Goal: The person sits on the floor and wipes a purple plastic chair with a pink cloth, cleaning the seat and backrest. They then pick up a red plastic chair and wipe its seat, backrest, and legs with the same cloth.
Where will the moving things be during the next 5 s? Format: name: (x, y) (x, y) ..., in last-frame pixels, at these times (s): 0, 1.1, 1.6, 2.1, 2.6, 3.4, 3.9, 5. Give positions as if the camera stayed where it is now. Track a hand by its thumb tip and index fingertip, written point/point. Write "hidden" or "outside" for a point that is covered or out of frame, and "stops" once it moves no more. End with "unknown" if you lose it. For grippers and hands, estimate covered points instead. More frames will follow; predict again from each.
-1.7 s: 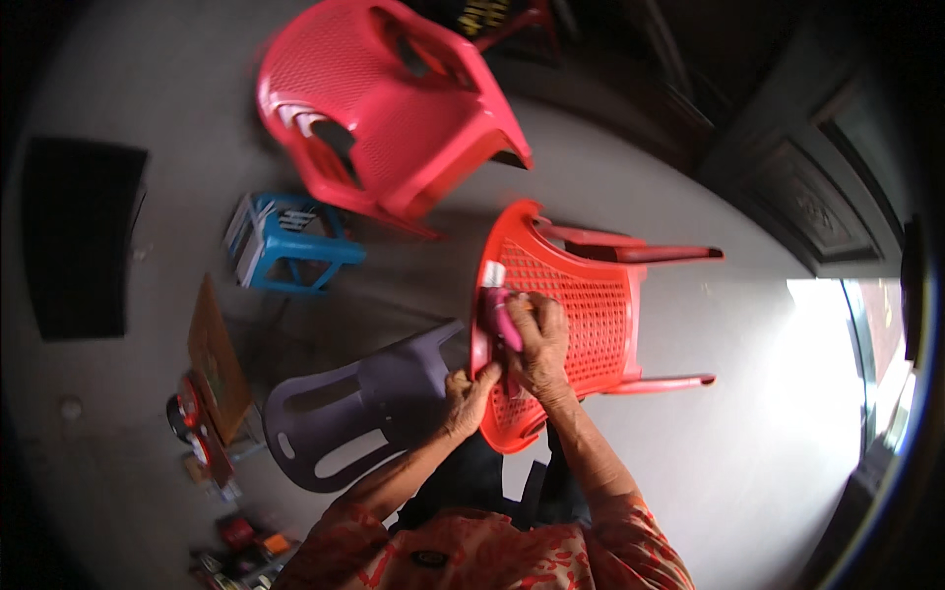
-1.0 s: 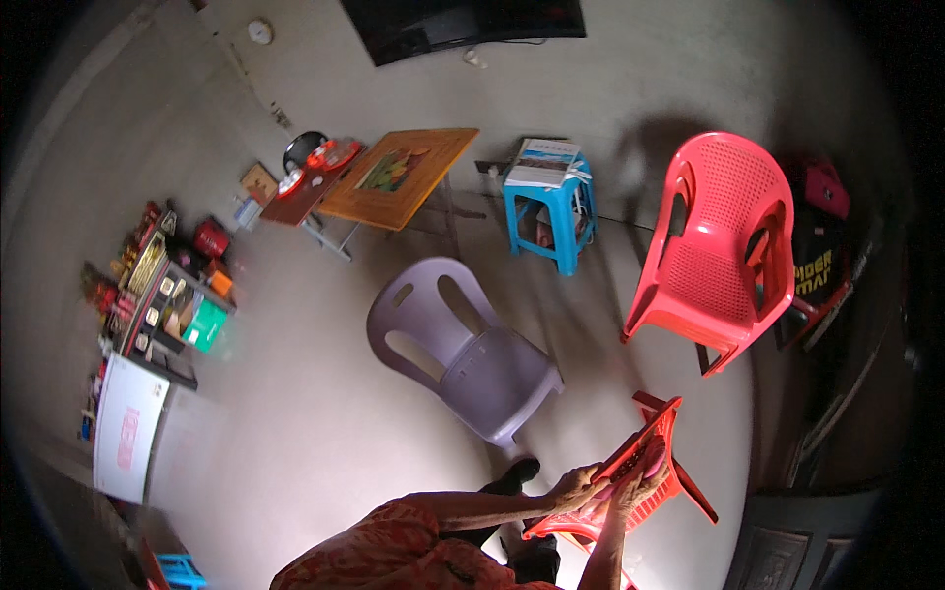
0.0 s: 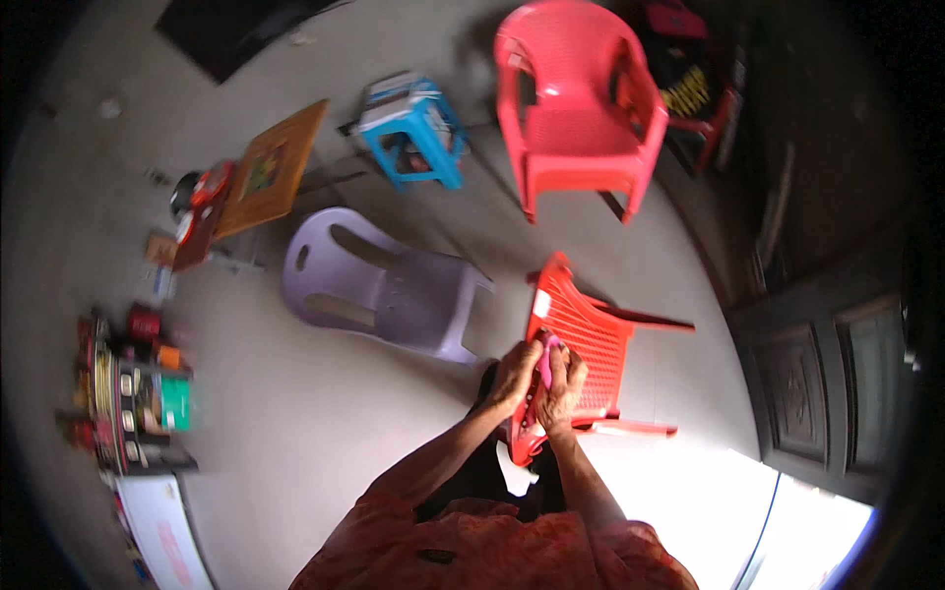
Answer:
red plastic chair: (583, 361) (573, 348) (602, 353) (669, 387) (664, 402) (631, 395) (622, 397) (630, 393)
pink cloth: (548, 363) (575, 349) (597, 338) (669, 342) (680, 356) (640, 354) (604, 337) (652, 338)
left hand: (537, 343)/(540, 346) (515, 302)/(522, 309) (561, 309)/(568, 298) (622, 345)/(636, 338) (618, 344)/(632, 341) (568, 319)/(585, 313) (567, 325)/(602, 319) (580, 340)/(604, 330)
right hand: (549, 368)/(556, 346) (574, 334)/(579, 327) (595, 342)/(603, 329) (658, 343)/(677, 334) (668, 361)/(687, 349) (629, 359)/(652, 343) (594, 340)/(612, 332) (642, 341)/(650, 326)

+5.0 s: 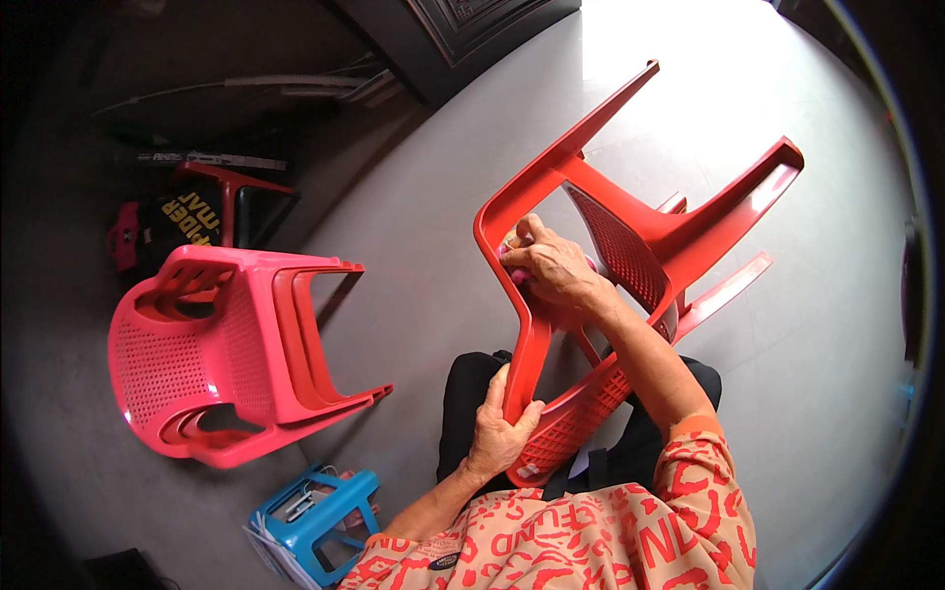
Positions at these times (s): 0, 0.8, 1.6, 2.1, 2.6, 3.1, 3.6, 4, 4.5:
red plastic chair: (620, 288) (624, 279) (622, 277) (628, 283) (619, 270) (620, 273) (631, 282) (627, 275) (641, 276)
pink cloth: (520, 260) (549, 182) (504, 230) (523, 299) (494, 267) (479, 225) (522, 330) (551, 202) (599, 167)
left hand: (540, 404)/(518, 362) (539, 401)/(515, 359) (540, 403)/(519, 359) (546, 399)/(529, 361) (546, 398)/(534, 362) (547, 394)/(537, 360) (543, 386)/(537, 357) (539, 390)/(537, 366) (528, 383)/(528, 360)
right hand: (528, 276)/(501, 267) (548, 187)/(546, 174) (513, 256)/(487, 242) (537, 339)/(516, 304) (492, 294)/(493, 284) (477, 242)/(474, 230) (522, 365)/(508, 339) (542, 219)/(549, 204) (593, 185)/(593, 171)

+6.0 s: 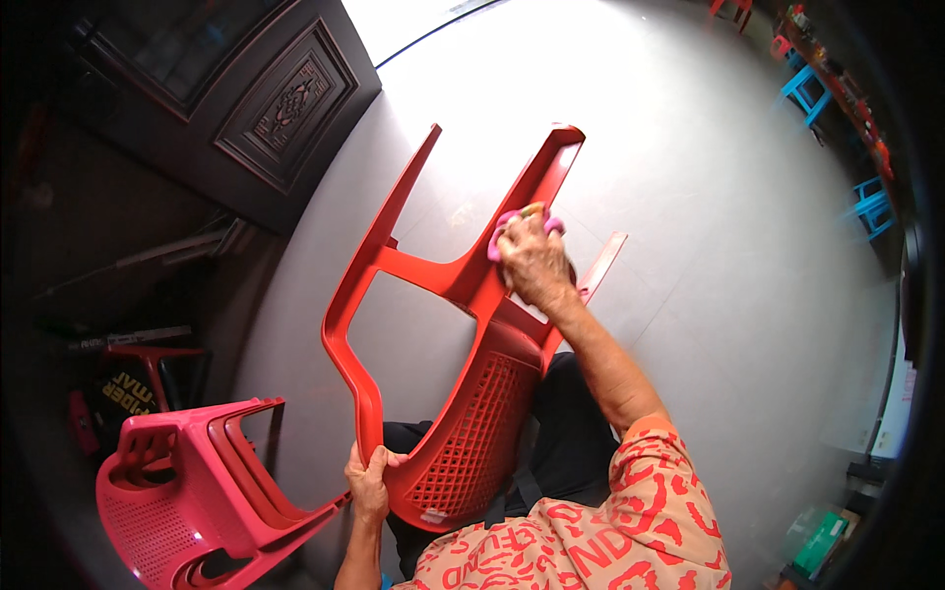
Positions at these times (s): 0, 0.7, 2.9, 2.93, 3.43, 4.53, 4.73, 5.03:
red plastic chair: (475, 324) (471, 326) (461, 332) (461, 332) (451, 334) (451, 331) stops
pink cloth: (517, 230) (526, 193) (517, 245) (512, 253) (454, 288) (446, 287) (459, 287) (417, 262)
left hand: (380, 447)/(384, 446) (379, 460)/(381, 457) (392, 450)/(392, 436) (392, 450)/(392, 436) (401, 453)/(398, 435) (408, 456)/(402, 436) stops
right hand: (511, 259)/(511, 243) (520, 203)/(513, 187) (531, 273)/(518, 244) (525, 277)/(512, 253) (460, 295)/(450, 282) (479, 305)/(435, 276) (492, 308)/(451, 272) (424, 266)/(418, 248)

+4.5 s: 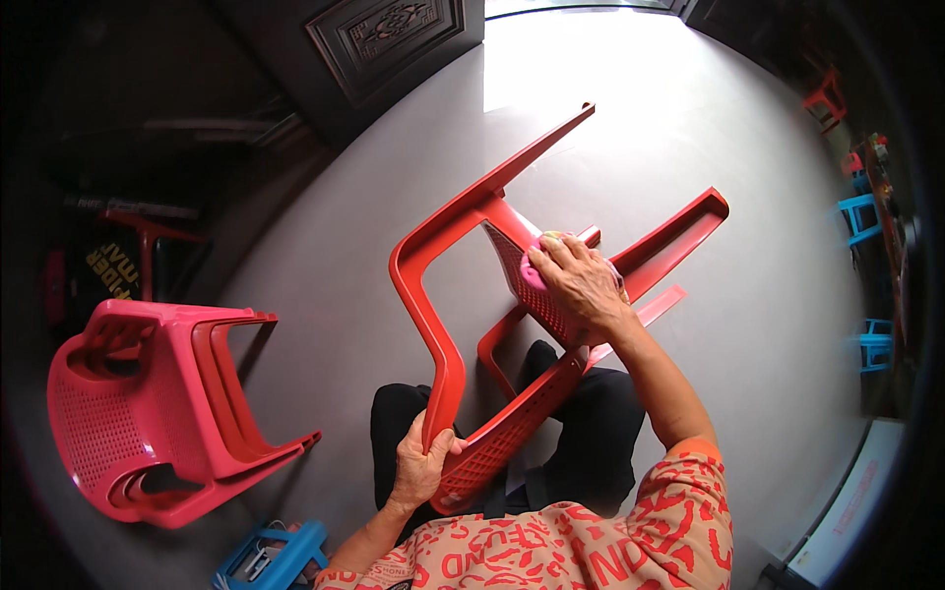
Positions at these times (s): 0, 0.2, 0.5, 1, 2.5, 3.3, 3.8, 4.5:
red plastic chair: (539, 313) (540, 309) (540, 306) (527, 296) (530, 311) (533, 315) (539, 317) (550, 312)
pink cloth: (540, 265) (551, 271) (512, 228) (498, 164) (433, 256) (583, 286) (570, 317) (598, 288)
left hand: (451, 431)/(448, 406) (453, 434)/(449, 407) (452, 437)/(446, 409) (454, 441)/(447, 413) (453, 432)/(449, 405) (440, 422)/(440, 405) (444, 427)/(441, 408) (469, 380)/(463, 369)
right hand: (563, 295)/(536, 251) (573, 302)/(552, 253) (519, 235)/(516, 215) (490, 184)/(493, 155) (424, 279)/(409, 268) (582, 310)/(590, 275) (574, 320)/(581, 302) (613, 277)/(614, 260)

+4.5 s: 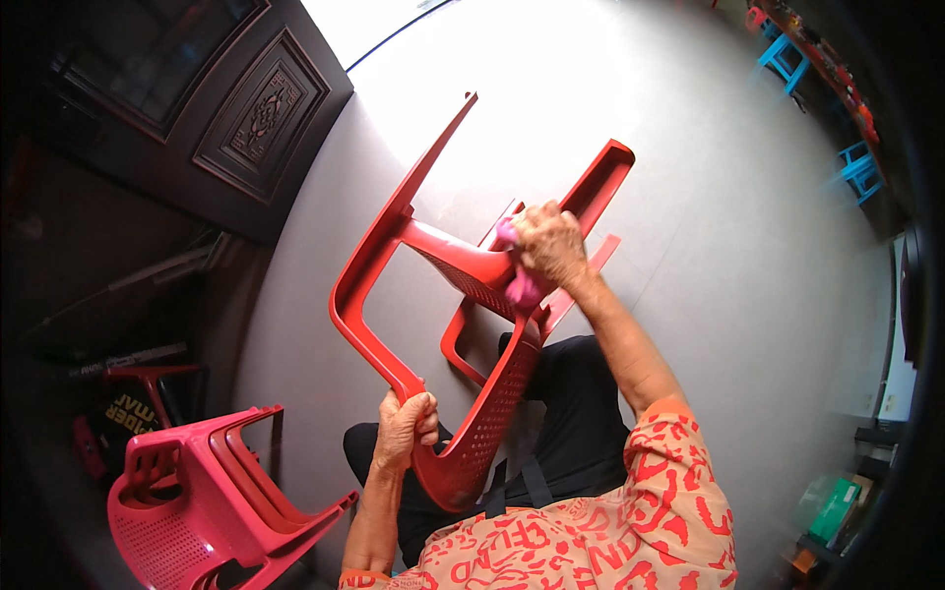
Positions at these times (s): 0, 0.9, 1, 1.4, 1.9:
red plastic chair: (475, 302) (495, 307) (494, 304) (488, 296) (496, 299)
pink cloth: (521, 260) (409, 233) (416, 228) (490, 198) (536, 167)
left hand: (426, 392)/(421, 385) (459, 425)/(446, 403) (462, 428)/(449, 408) stops
right hand: (531, 244)/(524, 227) (424, 244)/(419, 227) (421, 228)/(417, 216) (485, 176)/(481, 160) (527, 154)/(531, 144)

